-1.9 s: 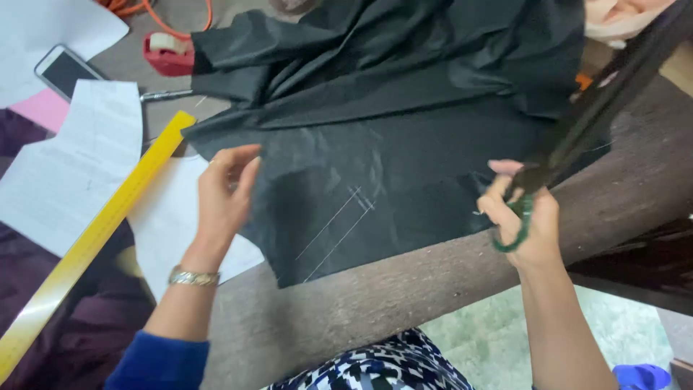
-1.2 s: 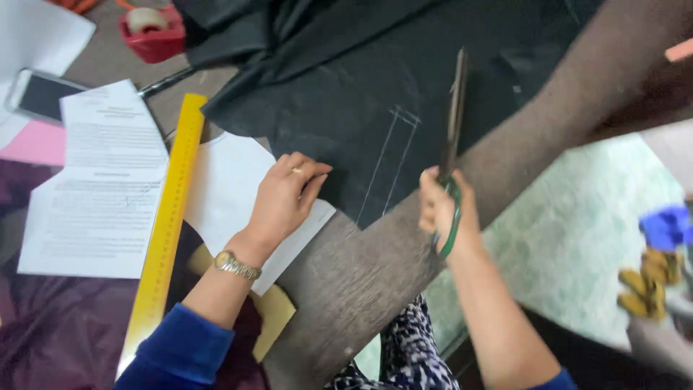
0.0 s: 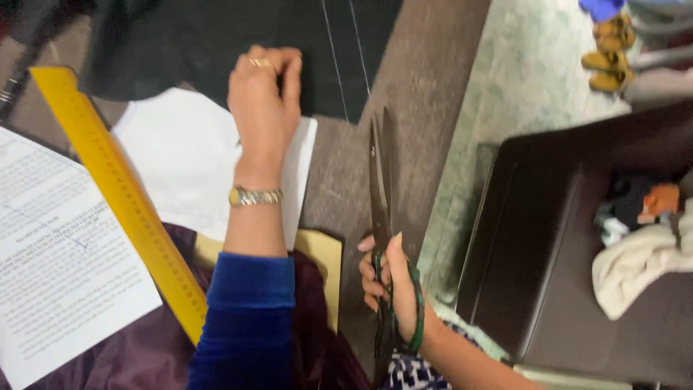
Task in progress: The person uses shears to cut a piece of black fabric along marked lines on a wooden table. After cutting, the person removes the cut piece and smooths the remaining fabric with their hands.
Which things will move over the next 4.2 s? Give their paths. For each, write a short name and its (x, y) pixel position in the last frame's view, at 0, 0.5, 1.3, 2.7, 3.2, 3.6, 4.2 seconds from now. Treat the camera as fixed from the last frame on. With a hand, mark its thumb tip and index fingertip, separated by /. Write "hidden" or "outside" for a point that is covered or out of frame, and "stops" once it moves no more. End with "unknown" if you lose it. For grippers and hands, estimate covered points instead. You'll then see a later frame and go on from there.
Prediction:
large green-handled shears: (383, 238) (417, 228) (423, 226) (364, 183) stops
left hand: (292, 62)/(299, 62) (290, 60)/(297, 64) (291, 50)/(298, 47) (288, 52)/(293, 43) stops
right hand: (398, 236)/(356, 249) (443, 225)/(388, 239) (456, 215)/(396, 250) (355, 178)/(353, 216) stops

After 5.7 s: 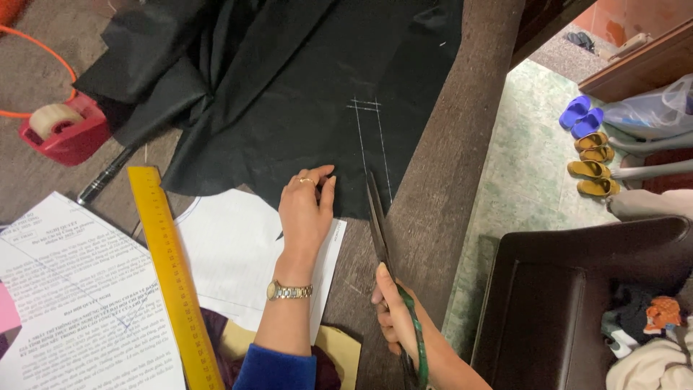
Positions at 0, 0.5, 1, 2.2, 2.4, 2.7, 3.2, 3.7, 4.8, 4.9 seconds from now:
large green-handled shears: (387, 269) (381, 248) (382, 245) (378, 210) (378, 211) (381, 214) (378, 197) (378, 196) (427, 309) (424, 309)
left hand: (330, 179)/(331, 168) (329, 179)/(330, 169) (330, 182)/(331, 171) (331, 185)/(332, 175) (332, 186)/(334, 175) (334, 188)/(335, 177) (333, 189)/(335, 181) (335, 189)/(336, 181) (363, 202)/(370, 197) (363, 204)/(368, 200)
right hand: (377, 261)/(376, 303) (372, 241)/(373, 282) (374, 240)/(373, 281) (367, 200)/(369, 241) (368, 201)/(368, 243) (371, 204)/(374, 246) (368, 186)/(363, 227) (367, 189)/(365, 226) (432, 311)/(411, 345) (427, 314)/(408, 351)

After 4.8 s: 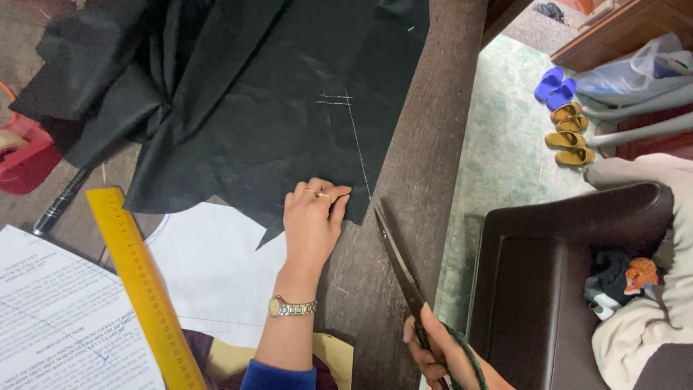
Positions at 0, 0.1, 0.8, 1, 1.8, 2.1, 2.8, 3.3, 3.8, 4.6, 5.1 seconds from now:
large green-handled shears: (415, 298) (412, 298) (395, 276) (395, 275) (391, 279) (391, 278) (394, 282) (392, 280) (391, 279) (384, 259) (385, 258)
right hand: (420, 299)/(402, 335) (415, 303)/(399, 342) (388, 279)/(385, 314) (388, 278)/(380, 315) (382, 279)/(385, 315) (382, 280)/(389, 291) (406, 287)/(406, 298) (379, 280)/(376, 288) (380, 280)/(369, 296) (373, 257)/(380, 297) (374, 258)/(388, 298)

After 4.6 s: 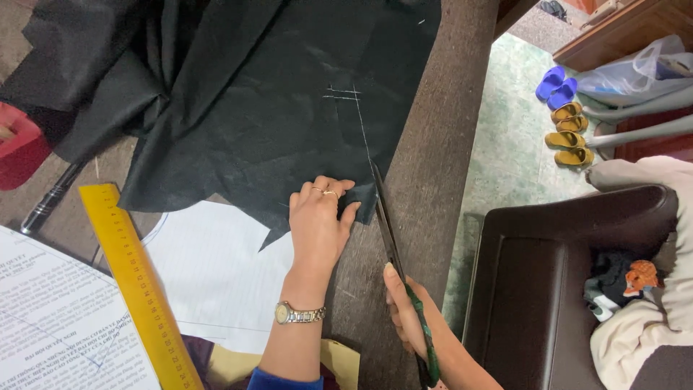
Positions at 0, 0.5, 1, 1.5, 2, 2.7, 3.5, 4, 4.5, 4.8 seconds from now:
large green-handled shears: (396, 265) (397, 265) (391, 244) (391, 243) (395, 244) (391, 230) (389, 223) (386, 216) stops
right hand: (385, 263)/(392, 304) (386, 264)/(401, 306) (381, 243)/(388, 283) (382, 241)/(390, 282) (384, 242)/(391, 281) (382, 226)/(387, 269) (378, 220)/(387, 263) (375, 214)/(387, 257) (373, 216)/(393, 260) (374, 211)/(389, 253)

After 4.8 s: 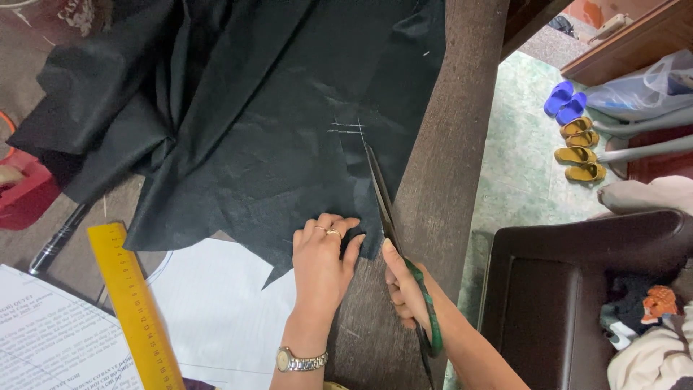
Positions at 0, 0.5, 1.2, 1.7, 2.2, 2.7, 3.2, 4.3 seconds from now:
large green-handled shears: (392, 241) (391, 233) (391, 226) (389, 228) (387, 217) (387, 218) (434, 211) (455, 149)
left hand: (359, 235)/(354, 222) (361, 235)/(356, 223) (360, 236)/(356, 222) (360, 236)/(355, 223) (358, 237)/(355, 224) (363, 237)/(356, 226) (344, 225)/(337, 219) (363, 161)/(364, 130)
right hand: (382, 240)/(398, 282) (380, 232)/(392, 276) (379, 221)/(392, 267) (374, 222)/(395, 267) (374, 212)/(386, 257) (374, 217)/(385, 260) (436, 197)/(435, 250) (463, 143)/(467, 171)

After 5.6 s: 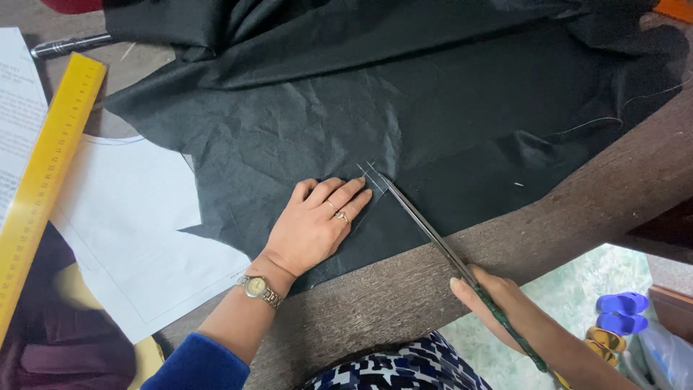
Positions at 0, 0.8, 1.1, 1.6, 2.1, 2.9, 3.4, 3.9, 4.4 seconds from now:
large green-handled shears: (463, 271) (467, 271) (467, 270) (470, 270) (474, 271) (457, 259) (460, 260) (486, 267) (485, 268)
left hand: (352, 214)/(370, 190) (353, 214)/(370, 192) (353, 216)/(370, 191) (352, 217)/(368, 192) (353, 215)/(369, 190) (351, 215)/(367, 190) (351, 215)/(367, 190) (323, 178)/(324, 168) (318, 190)/(313, 192)
right hand: (455, 280)/(455, 278) (454, 279)/(456, 283) (456, 279)/(457, 282) (458, 278)/(458, 289) (548, 277)/(485, 276) (445, 268)/(441, 271) (448, 271)/(464, 293) (476, 276)/(473, 290) (474, 273)/(470, 267)

